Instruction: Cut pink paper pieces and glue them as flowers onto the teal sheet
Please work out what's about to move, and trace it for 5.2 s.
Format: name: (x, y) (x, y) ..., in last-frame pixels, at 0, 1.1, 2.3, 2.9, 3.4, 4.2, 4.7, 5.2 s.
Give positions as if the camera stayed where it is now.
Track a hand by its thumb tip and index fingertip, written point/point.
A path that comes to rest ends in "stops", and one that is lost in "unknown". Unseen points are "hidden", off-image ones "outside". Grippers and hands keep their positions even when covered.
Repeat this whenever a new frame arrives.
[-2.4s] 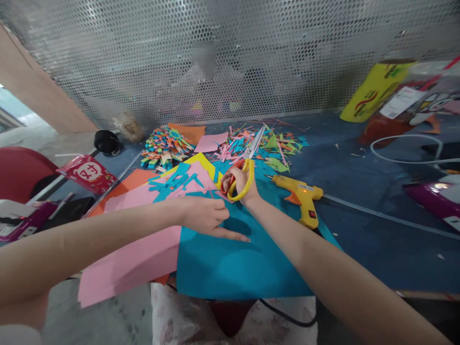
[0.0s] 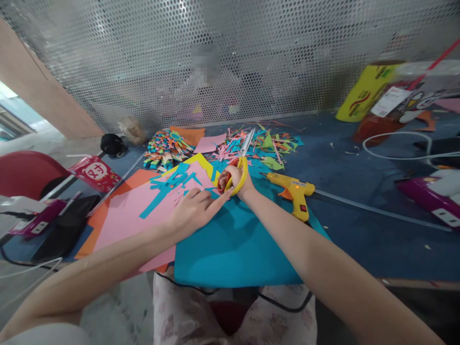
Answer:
large pink paper sheet: (141, 217) (141, 217) (141, 217) (141, 217) (141, 217) (137, 202) (156, 178) (148, 226)
long teal paper strip: (156, 201) (156, 201) (156, 201) (156, 201) (156, 201) (150, 192) hidden hidden
left hand: (212, 202)/(229, 191) (218, 202)/(240, 199) (224, 207)/(250, 229) (224, 207)/(247, 226) (222, 207)/(247, 226) (210, 208)/(207, 209) (206, 208)/(203, 208) (197, 193)/(187, 200)

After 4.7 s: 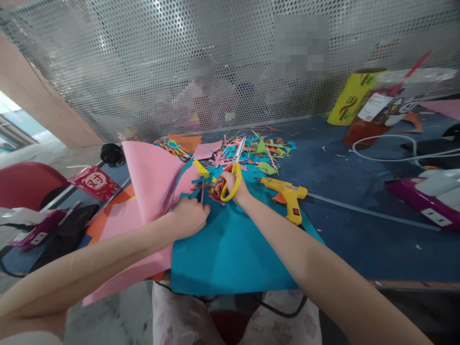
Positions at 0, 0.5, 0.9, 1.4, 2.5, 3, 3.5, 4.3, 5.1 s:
yellow and red scissors: (232, 176) (232, 177) (231, 178) (231, 177) (231, 177) (230, 177) (230, 177) (216, 177) (210, 182)
large pink paper sheet: (152, 187) (144, 233) stops
left hand: (203, 215)/(199, 214) (193, 200)/(183, 207) (199, 200)/(202, 184) (189, 200)/(199, 193) (183, 206)/(192, 193) (187, 202)/(192, 194) (205, 214)/(227, 217) (212, 217)/(237, 228) (210, 210)/(228, 211)

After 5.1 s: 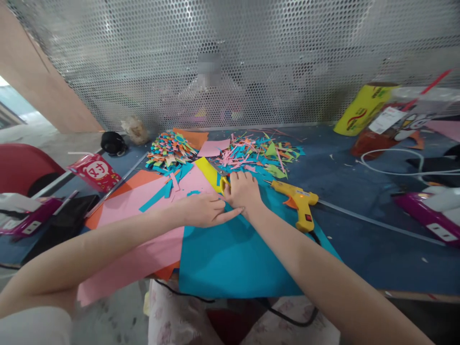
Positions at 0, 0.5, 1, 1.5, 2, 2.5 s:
left hand: (220, 210)/(238, 212) (190, 187)/(197, 176) (196, 199)/(204, 183) (200, 197)/(204, 180) (204, 206)/(209, 184) (202, 207)/(208, 184)
right hand: (227, 185)/(231, 181) (221, 189)/(222, 185) (214, 198)/(208, 193) (212, 199)/(207, 190) (212, 199)/(205, 192) (217, 195)/(209, 191)

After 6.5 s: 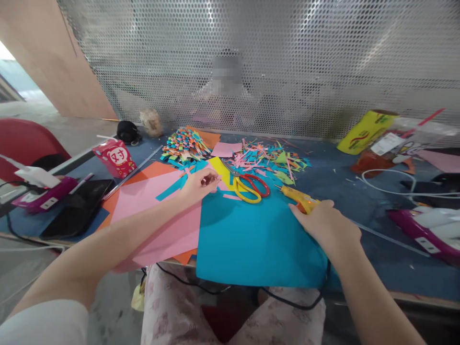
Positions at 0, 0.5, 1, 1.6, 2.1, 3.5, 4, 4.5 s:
yellow hot glue gun: (306, 203) (320, 188) (273, 210) (264, 211) (264, 211) (264, 211) (324, 190) (294, 185)
short pink paper strip: (219, 182) (226, 194) (224, 207) (224, 207) (224, 207) (225, 204) (217, 176) (207, 171)
left hand: (221, 180)/(216, 183) (229, 188)/(221, 190) (226, 203)/(219, 205) (226, 203)/(219, 206) (226, 203)/(219, 206) (228, 199)/(221, 202) (218, 168)/(209, 178) (215, 166)/(206, 175)
right hand: (291, 202)/(315, 210) (313, 197)/(311, 196) (270, 221)/(283, 216) (266, 221)/(271, 219) (267, 221)/(272, 218) (267, 221)/(273, 213) (312, 202)/(333, 208) (291, 187)/(306, 188)

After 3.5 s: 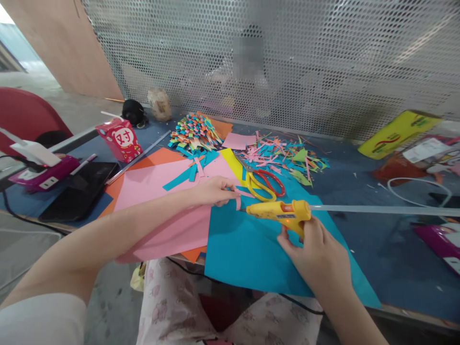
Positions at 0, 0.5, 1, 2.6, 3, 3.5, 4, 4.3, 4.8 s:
yellow hot glue gun: (286, 214) (359, 197) (316, 187) (320, 194) stops
small pink paper circle: (225, 184) (225, 184) (225, 184) (221, 183) (225, 181) (239, 186) stops
short pink paper strip: (238, 200) (233, 170) (223, 163) (263, 170) (259, 172) stops
left hand: (242, 196)/(234, 199) (236, 161)/(224, 171) (232, 158)/(221, 168) (226, 185)/(217, 177) (232, 183)/(225, 181) (245, 189)/(241, 189) (252, 192)/(238, 198) (255, 192)/(238, 199) (250, 190)/(240, 196)
right hand: (286, 225)/(293, 217) (338, 208)/(364, 217) (311, 188)/(327, 191) (264, 174)/(261, 176) (261, 176)/(257, 178) (262, 176)/(260, 176) (260, 178)/(257, 178) stops

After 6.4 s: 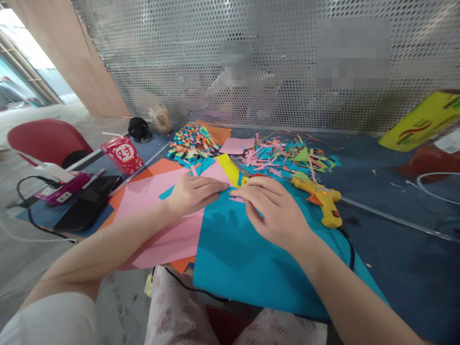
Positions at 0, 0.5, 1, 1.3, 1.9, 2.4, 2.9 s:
right hand: (248, 199)/(232, 196) (240, 195)/(239, 190) (242, 192)/(242, 195) (242, 194)/(241, 197) (239, 196)/(236, 196) stops

